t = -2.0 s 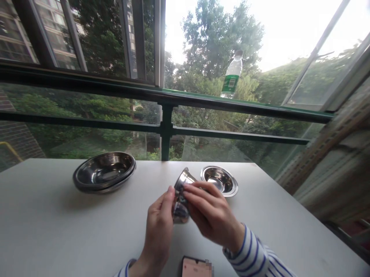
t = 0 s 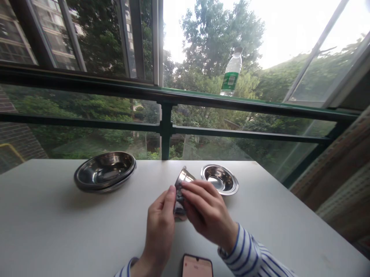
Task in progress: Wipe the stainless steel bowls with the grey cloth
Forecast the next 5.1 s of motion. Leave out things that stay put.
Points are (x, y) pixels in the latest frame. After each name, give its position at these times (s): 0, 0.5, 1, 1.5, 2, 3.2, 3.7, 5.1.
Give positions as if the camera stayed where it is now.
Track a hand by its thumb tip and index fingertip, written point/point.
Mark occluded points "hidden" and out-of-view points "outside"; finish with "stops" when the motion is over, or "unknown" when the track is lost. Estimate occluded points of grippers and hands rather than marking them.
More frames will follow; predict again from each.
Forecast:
stainless steel bowl: (184, 194) (179, 186) (183, 192) (182, 194) (181, 190) (186, 196) (185, 198) (185, 201)
grey cloth: (181, 190) (177, 194) (197, 199) (184, 190) (178, 196) (199, 205) (180, 197) (192, 189)
left hand: (175, 187)/(182, 196) (170, 185)/(177, 190) (173, 185)/(181, 192) (172, 185)/(179, 193) (171, 185)/(177, 193) (176, 189)/(183, 200) (177, 192)/(181, 206) (178, 191)/(183, 205)
right hand: (187, 207)/(178, 195) (186, 211)/(176, 203) (197, 196)/(187, 186) (193, 204)/(184, 195) (190, 210)/(180, 202) (196, 195)/(187, 187) (192, 207)/(182, 197) (197, 192)/(188, 185)

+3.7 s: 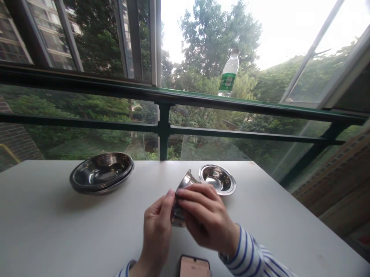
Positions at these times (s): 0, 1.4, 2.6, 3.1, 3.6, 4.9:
stainless steel bowl: (183, 198) (183, 201) (180, 196) (177, 198) (181, 203) (170, 219)
grey cloth: (177, 197) (190, 189) (168, 203) (175, 191) (191, 187) hidden
left hand: (175, 192)/(179, 206) (176, 191)/(181, 205) (165, 183)/(169, 194) (164, 182)/(168, 192) (165, 182)/(169, 190) (155, 192)/(160, 202)
right hand: (190, 207)/(179, 197) (194, 192)/(186, 185) (183, 215)/(170, 205) (185, 209)/(174, 200) (190, 200)/(180, 189) (183, 207)/(170, 198)

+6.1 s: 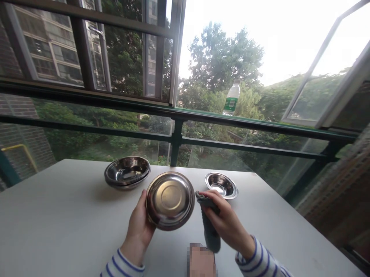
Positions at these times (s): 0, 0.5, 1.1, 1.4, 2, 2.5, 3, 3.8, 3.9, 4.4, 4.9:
stainless steel bowl: (170, 201) (173, 208) (176, 209) (173, 208) (171, 214) (172, 218) (171, 219) (174, 217) (176, 220) stops
grey cloth: (210, 223) (213, 204) (202, 197) (206, 198) (186, 207) (191, 211) (180, 204) (183, 212) (176, 204) (171, 208) (174, 203)
left hand: (151, 192)/(156, 188) (155, 196)/(162, 196) (155, 197)/(162, 197) (154, 198)/(161, 196) (155, 200)/(161, 201) (156, 202)/(163, 201) (155, 203)/(162, 202) (161, 202)/(166, 205) (163, 202)/(167, 206) (163, 201)/(169, 204) (163, 201)/(170, 202)
right hand: (205, 207)/(199, 194) (219, 185)/(214, 172) (203, 207)/(203, 203) (206, 206)/(210, 189) (187, 218)/(181, 204) (194, 217)/(186, 201) (183, 219)/(175, 205) (174, 231)/(165, 223) (176, 224)/(168, 213) (174, 227)/(167, 216) (179, 220)/(171, 212)

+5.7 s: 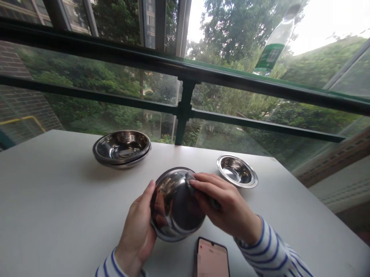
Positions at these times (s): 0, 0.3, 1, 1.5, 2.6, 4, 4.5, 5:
stainless steel bowl: (178, 204) (178, 205) (174, 201) (177, 203) (173, 198) (170, 194) (170, 192) (175, 195)
grey cloth: (201, 192) (193, 197) (199, 193) (204, 192) (204, 192) (183, 190) (181, 191) (175, 198)
left hand: (163, 184)/(169, 185) (163, 184)/(170, 183) (159, 182)/(166, 179) (156, 181)/(163, 176) (150, 180)/(161, 173) (146, 181)/(157, 175) (148, 183)/(156, 178) (153, 185)/(161, 183)
right hand: (195, 201)/(183, 189) (194, 203)/(181, 191) (197, 197)/(185, 186) (199, 193)/(189, 181) (201, 203)/(189, 190) (186, 239)/(179, 206) (183, 222)/(175, 211) (176, 234)/(164, 221)

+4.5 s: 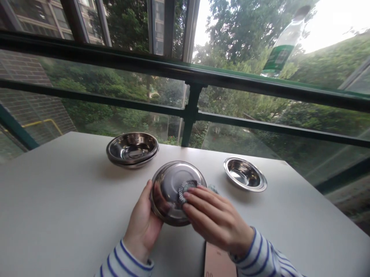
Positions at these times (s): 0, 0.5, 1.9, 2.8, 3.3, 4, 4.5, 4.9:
stainless steel bowl: (177, 193) (183, 196) (181, 202) (182, 205) (180, 201) (183, 203) (182, 205) (178, 199)
grey cloth: (189, 192) (183, 199) (191, 186) (193, 187) (187, 197) (185, 198) (189, 191) (185, 199)
left hand: (156, 183)/(164, 178) (161, 185)/(169, 184) (162, 186)/(170, 183) (162, 185)/(171, 184) (157, 184)/(165, 181) (162, 185)/(171, 182) stops
right hand: (190, 222)/(183, 212) (184, 234)/(172, 220) (192, 218)/(180, 198) (197, 216)/(185, 201) (198, 226)/(184, 213) (194, 225)/(183, 211) (193, 223)/(182, 209) (193, 225)/(181, 213)

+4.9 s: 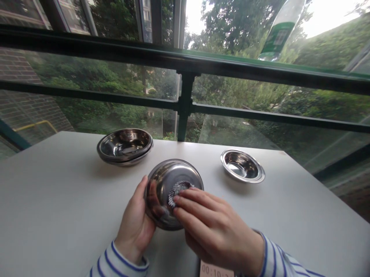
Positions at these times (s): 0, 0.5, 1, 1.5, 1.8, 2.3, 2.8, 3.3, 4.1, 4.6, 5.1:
stainless steel bowl: (174, 194) (175, 197) (170, 192) (175, 199) (179, 199) (182, 203) (181, 204) (180, 197) (176, 194) (171, 194) (171, 193)
grey cloth: (179, 194) (180, 190) (184, 188) (183, 189) (177, 196) (181, 185) (181, 184) (210, 195) (208, 205) (188, 191) (192, 185)
left hand: (155, 179)/(165, 176) (153, 180)/(162, 177) (146, 179)/(154, 176) (155, 182)/(162, 180) (157, 182)/(165, 182) (164, 183)/(172, 182) (166, 183)/(173, 183) (157, 180)/(165, 177) (152, 180)/(161, 175) (147, 182)/(153, 177) (145, 183)/(152, 178)
right hand: (188, 219)/(175, 208) (186, 220)/(174, 206) (193, 217)/(179, 205) (191, 214)/(178, 202) (188, 220)/(174, 208) (185, 216)/(173, 202) (187, 217)/(173, 200) (208, 185)/(196, 173) (208, 190)/(195, 179) (196, 212)/(183, 201) (194, 213)/(183, 202)

